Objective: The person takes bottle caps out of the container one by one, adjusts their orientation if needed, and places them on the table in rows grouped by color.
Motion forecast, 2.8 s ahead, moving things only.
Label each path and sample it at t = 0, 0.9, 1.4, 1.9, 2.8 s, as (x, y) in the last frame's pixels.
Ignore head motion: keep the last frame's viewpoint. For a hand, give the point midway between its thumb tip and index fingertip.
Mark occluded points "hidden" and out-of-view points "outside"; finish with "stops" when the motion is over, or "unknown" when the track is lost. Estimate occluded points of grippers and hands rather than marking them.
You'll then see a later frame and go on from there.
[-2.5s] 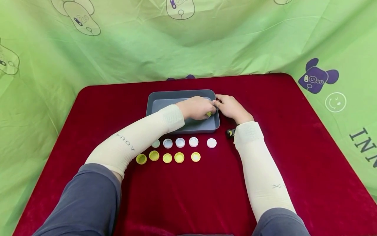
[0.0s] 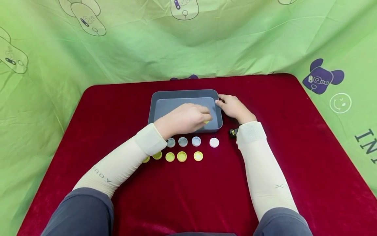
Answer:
yellow bottle cap: (206, 122) (210, 136) (211, 143) hidden hidden
left hand: (210, 122) (214, 136) (216, 143) (222, 151) unknown

